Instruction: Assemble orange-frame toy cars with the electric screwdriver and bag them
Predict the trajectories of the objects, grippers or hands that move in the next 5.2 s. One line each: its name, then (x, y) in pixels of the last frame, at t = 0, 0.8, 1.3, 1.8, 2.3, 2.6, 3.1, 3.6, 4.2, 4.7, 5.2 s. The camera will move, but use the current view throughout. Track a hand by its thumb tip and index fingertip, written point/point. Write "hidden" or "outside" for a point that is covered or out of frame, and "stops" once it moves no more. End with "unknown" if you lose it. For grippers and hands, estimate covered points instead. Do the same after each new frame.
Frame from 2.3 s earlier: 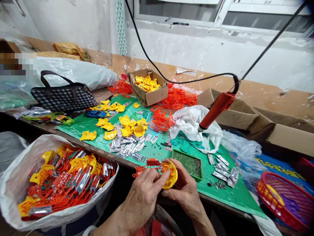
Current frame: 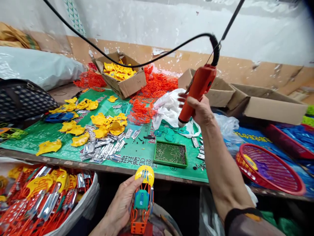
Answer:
red electric screwdriver: (196, 94) (181, 122) (180, 123) (177, 123) (167, 120) (164, 124) (154, 129) (156, 130) (158, 130) (175, 124) (175, 125)
right hand: (191, 94)/(188, 89) (170, 134)/(173, 134) (168, 136)/(172, 135) (167, 137)/(171, 136) (171, 134)/(176, 132) (154, 144)/(158, 144) (148, 148)/(152, 148) (147, 149)/(151, 149) (152, 147)/(157, 144) (172, 136)/(175, 136) (171, 138)/(175, 137)

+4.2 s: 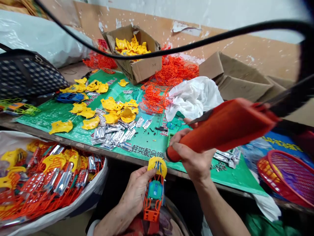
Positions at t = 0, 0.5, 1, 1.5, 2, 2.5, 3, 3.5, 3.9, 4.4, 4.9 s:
red electric screwdriver: (222, 128) (235, 123) (231, 125) (229, 126) (258, 137) (243, 148) (239, 151) (249, 153) (255, 134) (240, 132) (239, 131)
right hand: (175, 142)/(181, 140) (197, 132)/(201, 132) (195, 134)/(199, 134) (193, 135)/(198, 135) (201, 147)/(214, 131) (181, 157)/(189, 150) (177, 161)/(181, 154) (184, 158)/(193, 145) (203, 138)/(211, 138) (198, 137)/(206, 136) (198, 137)/(205, 137)

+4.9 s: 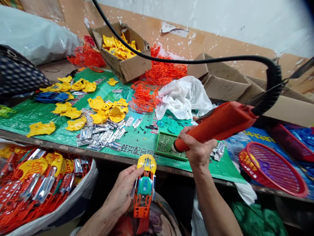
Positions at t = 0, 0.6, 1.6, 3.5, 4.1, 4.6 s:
orange-frame toy car with yellow hood: (144, 186) (143, 187) (141, 189) outside (8, 184) (8, 184)
red electric screwdriver: (216, 126) (220, 126) hidden hidden hidden (179, 104)
left hand: (147, 167)/(148, 171) (148, 169)/(148, 171) (146, 169)/(147, 172) (24, 194)/(34, 185) (60, 168)/(58, 157) (124, 117)/(124, 113)
right hand: (182, 133)/(188, 133) (184, 132)/(193, 128) (150, 154)/(158, 138) (89, 165)/(99, 141) (26, 138)/(51, 128) (170, 106)/(183, 104)

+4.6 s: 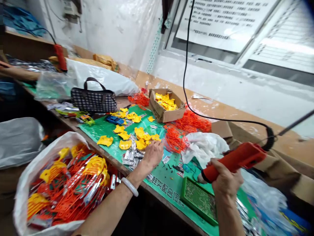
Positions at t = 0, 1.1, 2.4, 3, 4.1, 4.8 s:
red electric screwdriver: (233, 163) (289, 156) stops
orange plastic car frame: hidden (179, 140) (179, 214) (174, 190) (177, 201) (180, 203)
teal plastic roof piece: hidden hidden (182, 197) (179, 189) (185, 207) (187, 211)
left hand: (164, 150)/(164, 147) (181, 148)/(176, 145) (181, 210)/(183, 203) (181, 203)/(181, 203) (180, 200)/(182, 196) (181, 200)/(184, 198)
right hand: (212, 157)/(221, 159) (197, 171)/(199, 169) (183, 201)/(178, 202) (177, 189)/(172, 179) (185, 215)/(192, 194) (187, 217)/(194, 199)

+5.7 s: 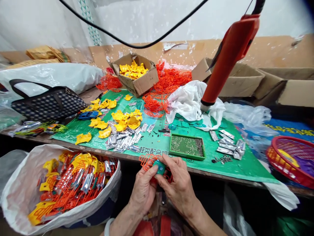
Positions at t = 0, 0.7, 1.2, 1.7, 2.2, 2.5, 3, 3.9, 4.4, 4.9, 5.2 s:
red electric screwdriver: (227, 62) (227, 62) (227, 62) (227, 62) (227, 62) (227, 62) (227, 62) (210, 75) (196, 96) (200, 108) (200, 110)
orange plastic car frame: (154, 167) (160, 163) (161, 164) (164, 165) (163, 166) (162, 166) (161, 166) (168, 177) (168, 175) (170, 173) (170, 172)
teal plastic roof piece: (159, 167) (163, 163) (164, 166) (168, 167) (167, 166) (165, 168) (165, 169) (170, 174) (170, 172) (171, 169) (171, 169)
left hand: (159, 165)/(158, 160) (162, 162)/(159, 157) (162, 166)/(162, 160) (166, 166)/(166, 159) (163, 166)/(164, 160) (167, 172)/(166, 161) (168, 171)/(167, 161) (172, 177)/(174, 172) (173, 173)/(175, 169) (174, 170)/(176, 165) (173, 169)/(175, 163)
right hand: (160, 172)/(161, 155) (163, 170)/(167, 160) (164, 172)/(169, 166) (168, 172)/(169, 161) (167, 172)/(168, 163) (167, 175)/(168, 164) (164, 178)/(168, 164) (195, 90)/(202, 82) (183, 121)/(185, 114) (183, 128)/(186, 127) (183, 128)/(185, 128)

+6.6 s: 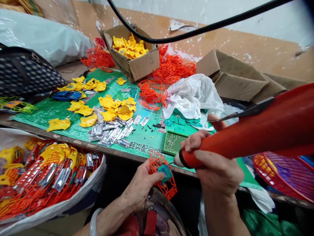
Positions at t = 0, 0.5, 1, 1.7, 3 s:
red electric screwdriver: (250, 131) (246, 145) (247, 145) (266, 143) (225, 121)
orange plastic car frame: (163, 176) (163, 176) (164, 175) (163, 175) (160, 169)
teal plastic roof piece: (165, 173) (166, 174) (166, 174) (165, 173) (161, 166)
left hand: (167, 175)/(167, 166) (167, 177)/(167, 165) (168, 177)/(168, 165) (168, 176)/(169, 165) (163, 166)/(164, 160)
right hand: (196, 150)/(211, 127) (190, 163)/(206, 131) (186, 164)/(205, 133) (198, 155)/(218, 125) (184, 133)/(189, 132)

